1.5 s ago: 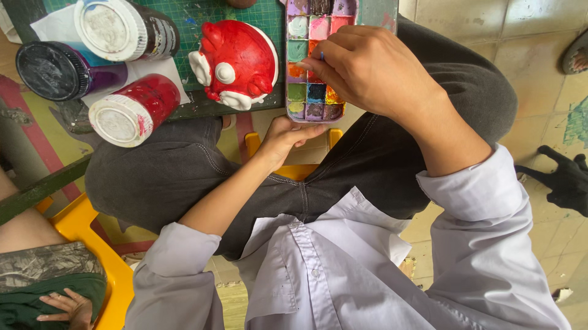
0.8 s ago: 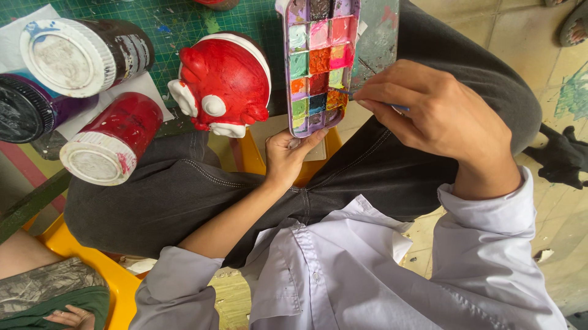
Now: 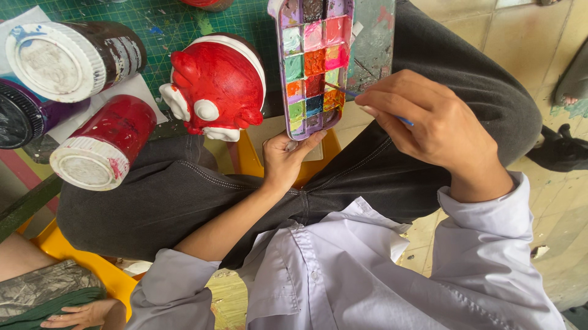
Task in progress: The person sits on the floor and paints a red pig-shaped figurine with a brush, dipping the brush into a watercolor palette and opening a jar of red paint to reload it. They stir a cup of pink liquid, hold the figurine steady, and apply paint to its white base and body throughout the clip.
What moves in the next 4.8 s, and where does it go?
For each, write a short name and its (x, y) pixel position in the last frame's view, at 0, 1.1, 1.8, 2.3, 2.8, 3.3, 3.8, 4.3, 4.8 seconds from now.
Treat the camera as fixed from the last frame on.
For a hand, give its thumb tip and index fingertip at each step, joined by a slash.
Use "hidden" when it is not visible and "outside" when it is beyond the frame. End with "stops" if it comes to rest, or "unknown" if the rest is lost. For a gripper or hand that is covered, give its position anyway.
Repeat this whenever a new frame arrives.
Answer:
thin blue paintbrush: (369, 104) (368, 102) (362, 106) (363, 106) (362, 103) (364, 101) (360, 110) (348, 116) (362, 102)
right hand: (369, 113)/(363, 100) (360, 105)/(360, 95) (357, 108)/(354, 96) (356, 107)/(353, 97) (352, 109)/(353, 100) (352, 111)/(354, 102) (346, 113)/(345, 102) (355, 112)/(352, 101) (353, 106)/(348, 93)

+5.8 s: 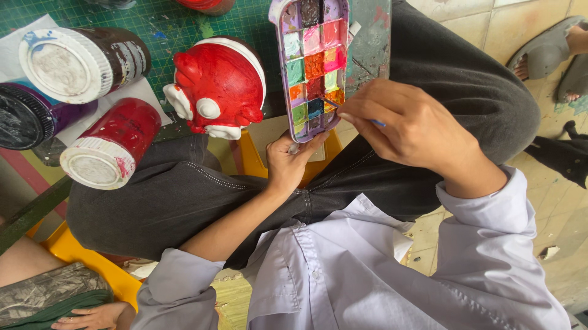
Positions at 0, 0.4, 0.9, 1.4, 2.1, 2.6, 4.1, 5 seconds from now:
thin blue paintbrush: (353, 111) (359, 105) (367, 98) (381, 104) (370, 98) (354, 97) (361, 95) (356, 101)
right hand: (354, 113)/(351, 100) (353, 109)/(353, 97) (363, 104)/(358, 90) (385, 116)/(370, 103) (360, 98)/(359, 99) (340, 103)/(349, 97) (346, 99)/(352, 94) (345, 100)/(353, 96)

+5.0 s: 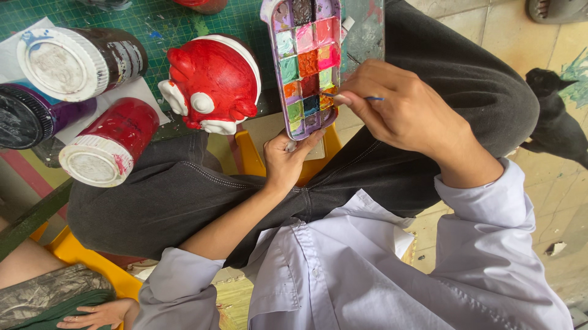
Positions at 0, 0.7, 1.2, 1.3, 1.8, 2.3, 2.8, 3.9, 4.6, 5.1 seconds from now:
thin blue paintbrush: (352, 96) (348, 100) (366, 81) (371, 78) (376, 101) (374, 120) (358, 110) (358, 94) (356, 95) (351, 105)
right hand: (341, 96)/(349, 91) (339, 97)/(350, 96) (362, 82)/(361, 77) (371, 82)/(367, 74) (371, 106)/(365, 96) (376, 129)/(368, 118) (352, 116)/(350, 104) (349, 97)/(349, 93) (345, 103)/(343, 95) (339, 113)/(341, 103)

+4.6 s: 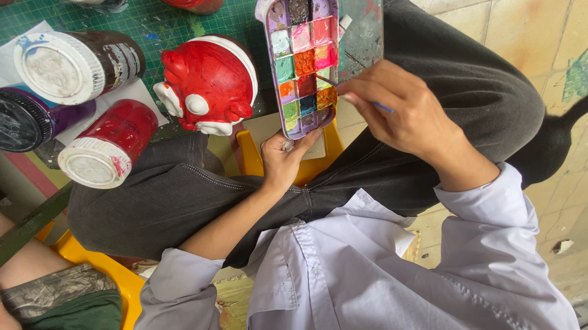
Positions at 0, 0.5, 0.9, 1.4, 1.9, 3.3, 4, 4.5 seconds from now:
thin blue paintbrush: (355, 93) (350, 104) (352, 97) (348, 90) (335, 81) (337, 95) stops
right hand: (344, 102)/(342, 94) (338, 112)/(340, 102) (343, 106)/(342, 95) (333, 95)/(339, 89) (320, 91)/(332, 87) (322, 101)/(330, 90) (326, 100)/(335, 92) (325, 103)/(334, 94)

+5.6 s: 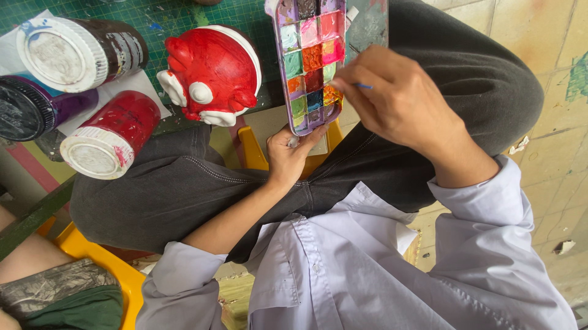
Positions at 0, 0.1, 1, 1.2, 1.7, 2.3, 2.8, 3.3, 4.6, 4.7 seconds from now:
thin blue paintbrush: (349, 84) (345, 90) (348, 88) (349, 90) (350, 84) (347, 96) stops

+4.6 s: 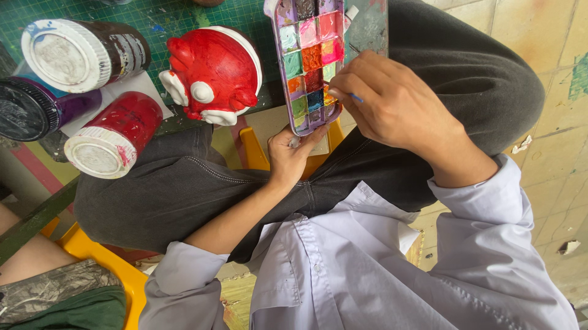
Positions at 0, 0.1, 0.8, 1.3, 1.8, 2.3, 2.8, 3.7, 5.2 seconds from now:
thin blue paintbrush: (344, 92) (343, 92) (344, 91) (386, 45) (382, 41) (383, 43) (388, 68) (491, 13) (400, 44)
red and white figurine: (214, 75) (214, 75) (214, 75) (214, 75) (216, 70) (217, 65) (226, 106) (255, 122) (262, 112)
left hand: (323, 130)/(320, 123) (323, 131)/(320, 123) (322, 128)/(319, 121) (298, 150)/(283, 141) (277, 90)/(169, 60) (266, 77)/(179, 32) (272, 125)/(213, 72) (257, 153)/(262, 78) (270, 135)/(261, 74)
right hand: (333, 100)/(338, 89) (333, 99)/(335, 89) (330, 92)/(337, 81) (408, 18)/(385, 41) (415, 7)/(386, 43) (412, 14)/(390, 38) (434, 45)/(395, 64) outside/(520, 8) (385, 39)/(381, 46)

